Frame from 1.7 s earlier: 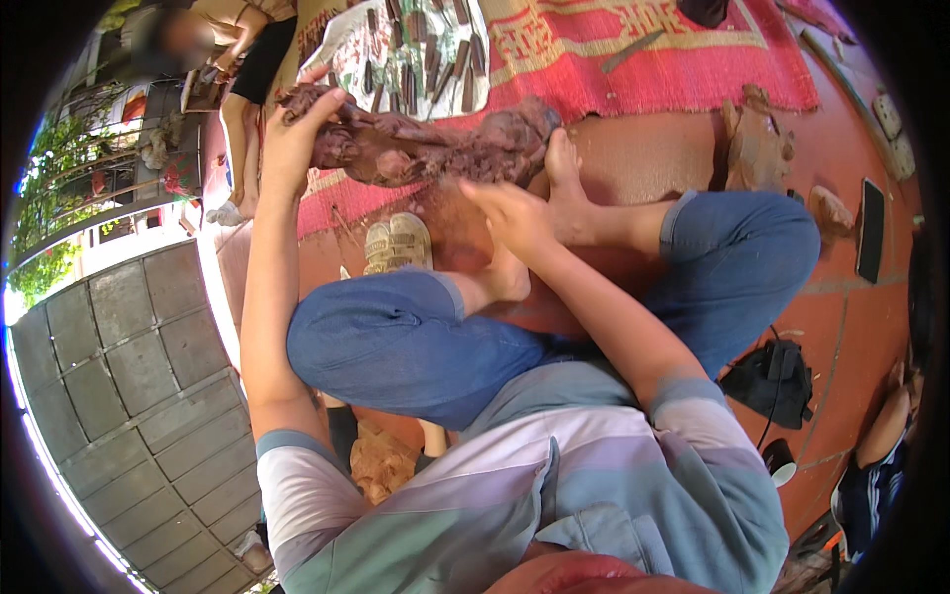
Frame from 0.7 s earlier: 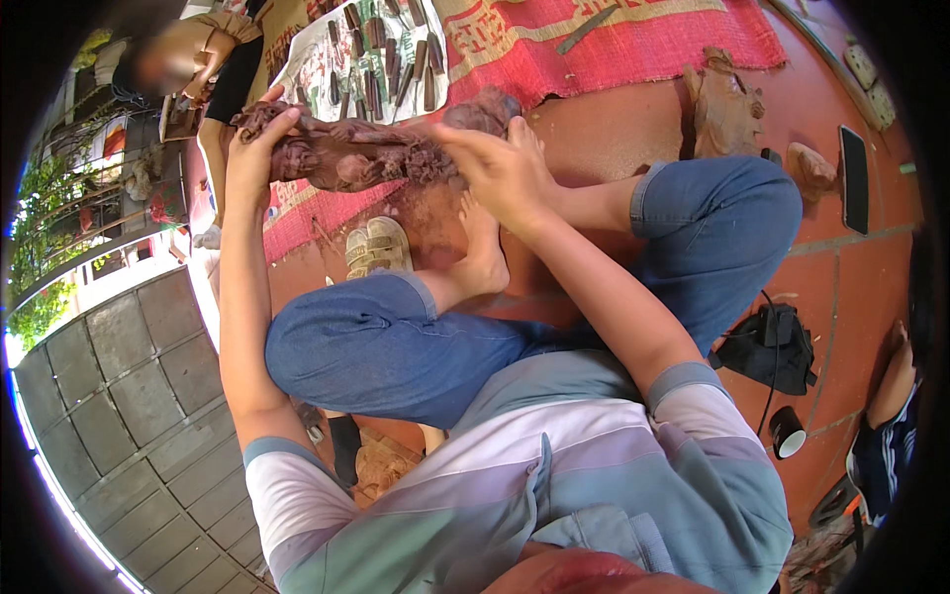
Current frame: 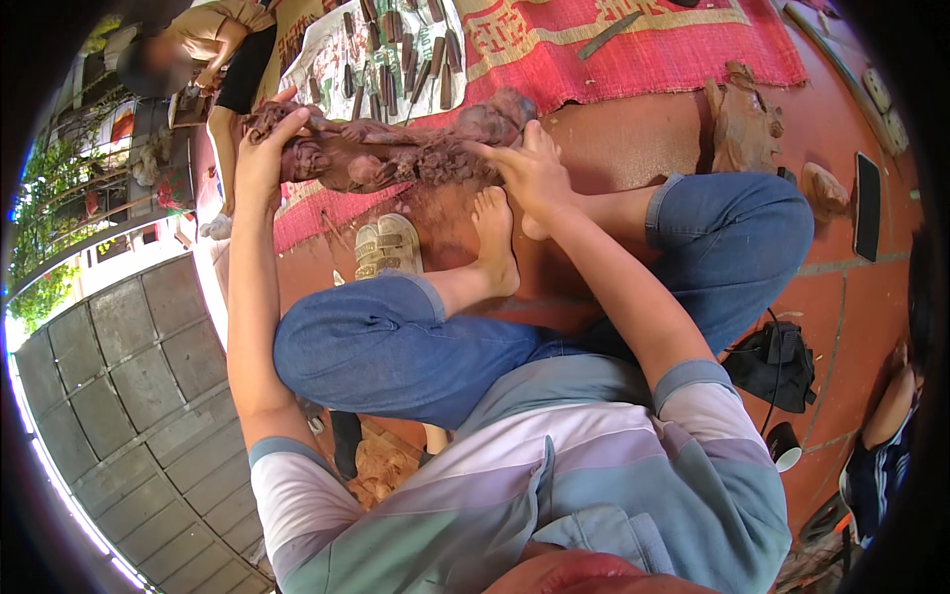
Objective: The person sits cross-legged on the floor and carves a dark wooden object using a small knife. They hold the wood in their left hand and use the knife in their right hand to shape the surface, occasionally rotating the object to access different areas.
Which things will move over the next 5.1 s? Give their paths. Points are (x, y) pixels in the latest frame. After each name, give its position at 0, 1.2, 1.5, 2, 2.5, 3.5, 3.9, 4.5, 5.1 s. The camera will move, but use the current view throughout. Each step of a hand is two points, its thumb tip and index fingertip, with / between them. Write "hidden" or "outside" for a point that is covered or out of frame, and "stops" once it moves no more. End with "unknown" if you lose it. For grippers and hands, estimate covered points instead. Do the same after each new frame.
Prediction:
dark wooden carved statue: (389, 151) (391, 144) (392, 148) (393, 148) (389, 149) (397, 146) (400, 146) (407, 144) (417, 140)
small thin carving knife: (465, 144) (516, 142) (456, 156) (467, 167) (473, 115) (472, 177) (503, 122) (467, 138) (476, 143)
left hand: (304, 113)/(299, 93) (301, 107)/(299, 88) (298, 113)/(296, 94) (303, 111)/(300, 93) (310, 108)/(305, 88) (309, 105)/(303, 82) (322, 104)/(311, 81) (339, 96)/(328, 72) (352, 98)/(339, 62)
right hand: (500, 164)/(488, 151) (514, 168)/(508, 141) (475, 179)/(471, 170) (488, 176)/(488, 163) (488, 121)/(497, 113) (488, 173)/(491, 162) (504, 129)/(514, 126) (479, 147)/(487, 134) (486, 143)/(493, 143)

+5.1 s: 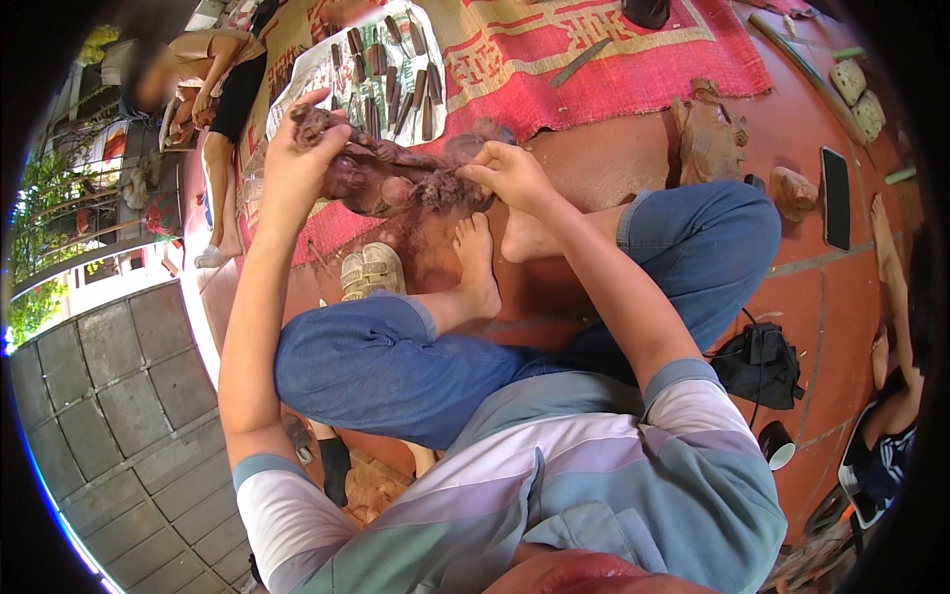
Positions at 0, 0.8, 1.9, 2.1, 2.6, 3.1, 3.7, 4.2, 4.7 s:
small thin carving knife: (456, 172) (448, 194) (450, 188) (450, 188) (448, 191) (448, 190) (448, 190) (459, 190) (470, 190)
left hand: (342, 129)/(330, 95) (349, 160)/(355, 101) (339, 137)/(337, 93) (336, 139)/(338, 98) (327, 142)/(331, 105) (337, 132)/(335, 99) (338, 133)/(334, 102) (344, 130)/(338, 101) (349, 148)/(353, 101)
right hand: (465, 172)/(472, 172) (456, 193)/(462, 193) (453, 184)/(459, 191) (451, 187)/(459, 192) (451, 191)/(455, 202) (454, 187)/(457, 197) (451, 188)/(454, 201) (462, 190)/(467, 204) (476, 190)/(475, 203)

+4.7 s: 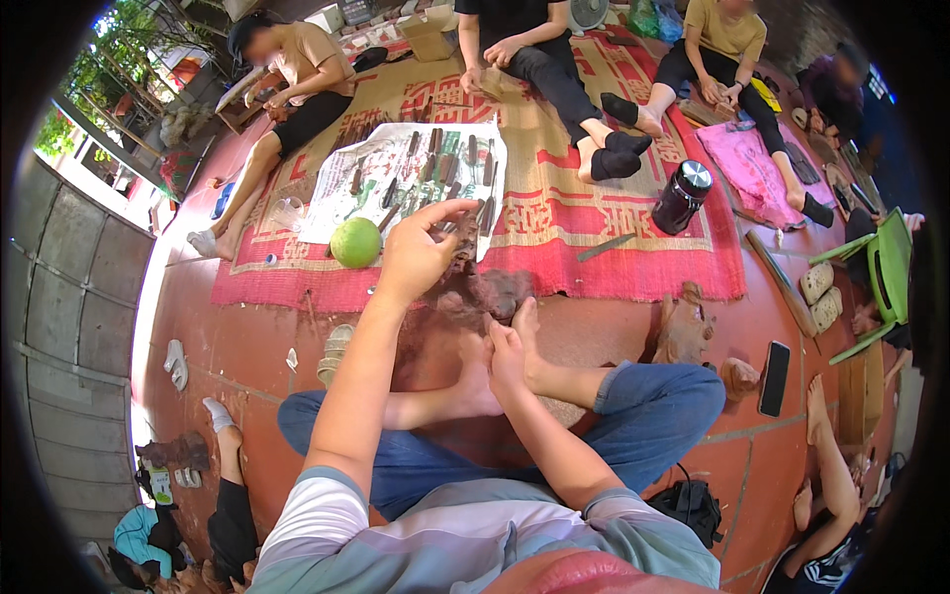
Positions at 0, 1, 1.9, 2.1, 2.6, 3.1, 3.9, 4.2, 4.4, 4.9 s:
small thin carving knife: (488, 319) (486, 318) (487, 318) (485, 317) (478, 314) (480, 317) (478, 316) (478, 314) (478, 314) (550, 294)
left hand: (444, 242)/(468, 208) (445, 239)/(467, 207) (443, 230)/(466, 201) (449, 228)/(467, 199) (435, 226)/(458, 194) (429, 229)/(456, 199) (433, 226)/(455, 195) (434, 223)/(455, 195) (437, 223)/(457, 195) (427, 219)/(445, 193)
right hand: (494, 321)/(487, 331) (491, 316)/(483, 329) (492, 316)/(488, 325) (491, 317)/(488, 325) (484, 313)/(481, 321) (487, 319)/(484, 325) (484, 314)/(479, 319) (486, 314)/(480, 318) (482, 313)/(477, 317) (555, 310)/(550, 317)

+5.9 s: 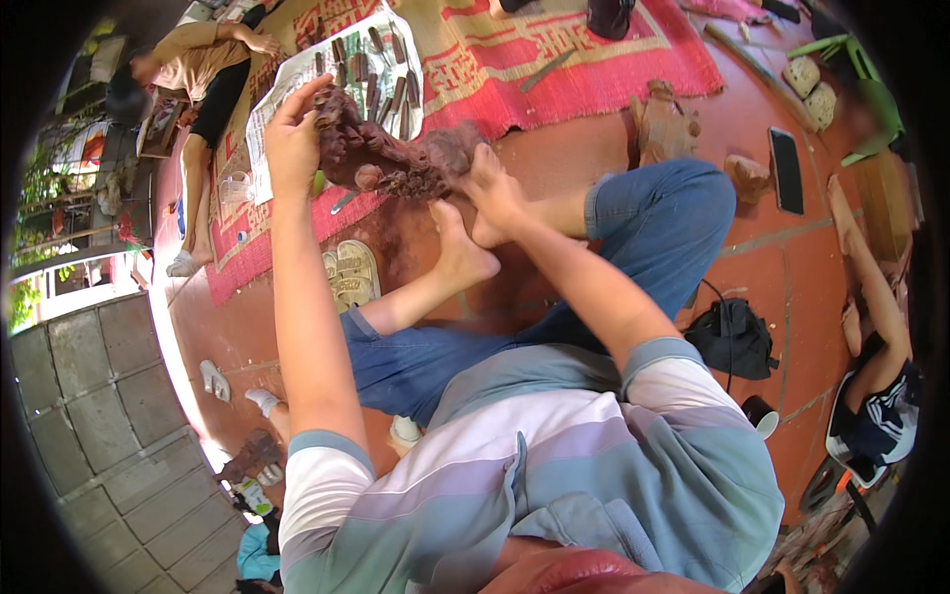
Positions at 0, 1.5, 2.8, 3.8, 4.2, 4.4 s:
dark wooden carved statue: (390, 153) (385, 138) (354, 144) (367, 132) (386, 143) (390, 144)
small thin carving knife: (451, 177) (442, 183) (458, 145) (452, 148) (419, 157) (437, 138)
left hand: (319, 114)/(325, 83) (301, 126)/(299, 100) (254, 114)/(257, 102) (274, 100)/(277, 87) (303, 145)/(302, 122) (303, 146)/(308, 124)
right hand: (467, 176)/(480, 177) (464, 192)/(456, 187) (466, 148)/(464, 140) (464, 162)/(459, 150) (440, 173)/(433, 161) (458, 164)/(454, 155)

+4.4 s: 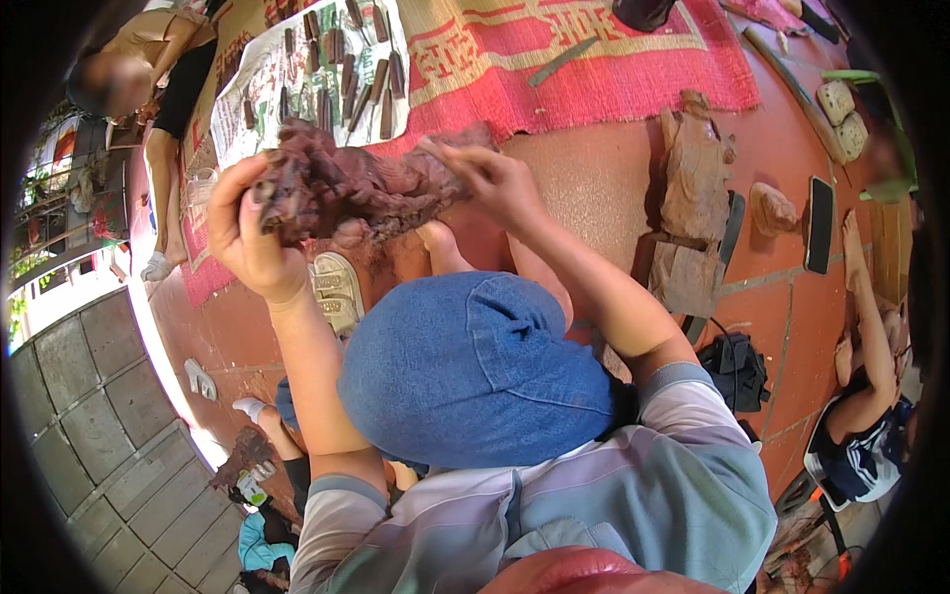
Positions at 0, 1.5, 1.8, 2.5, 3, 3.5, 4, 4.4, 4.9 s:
dark wooden carved statue: (371, 186) (340, 172) (338, 171) (340, 165) (336, 158) (344, 154) (342, 149) (341, 156) (372, 184)
left hand: (252, 199)/(256, 164) (303, 165)/(314, 138) (307, 165)/(312, 147) (301, 168)/(316, 148) (311, 166)/(319, 144) (311, 165)/(314, 145) (312, 164)/(315, 144) (301, 166)/(310, 146) (263, 198)/(274, 171)
right hand: (455, 179)/(451, 167) (452, 151)/(451, 146) (456, 156)/(459, 152) (457, 151)/(457, 149) (466, 156)/(462, 159) (480, 162)/(476, 157) (469, 164)/(468, 165) (458, 155)/(446, 148) (446, 174)/(433, 160)

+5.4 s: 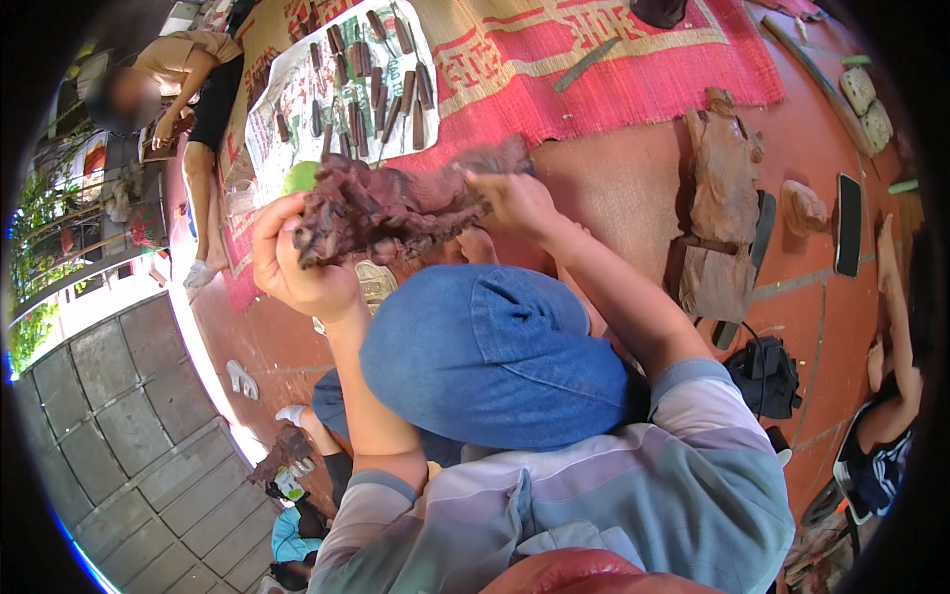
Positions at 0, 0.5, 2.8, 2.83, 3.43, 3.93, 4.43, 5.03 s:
dark wooden carved statue: (404, 200) (374, 223) (365, 225) (366, 222) (399, 207) stops
left hand: (284, 226)/(294, 200) (315, 197)/(329, 178) (318, 204)/(327, 182) (316, 204)/(325, 182) (290, 207)/(299, 181) (281, 219)/(289, 189) (288, 209)/(296, 185) (301, 200)/(308, 181)
right hand: (487, 188)/(467, 179) (494, 179)/(478, 167) (495, 179)/(483, 172) (489, 174)/(478, 166) (491, 191)/(461, 167) (512, 207)/(480, 183) (505, 207)/(480, 186) (499, 187)/(473, 169)

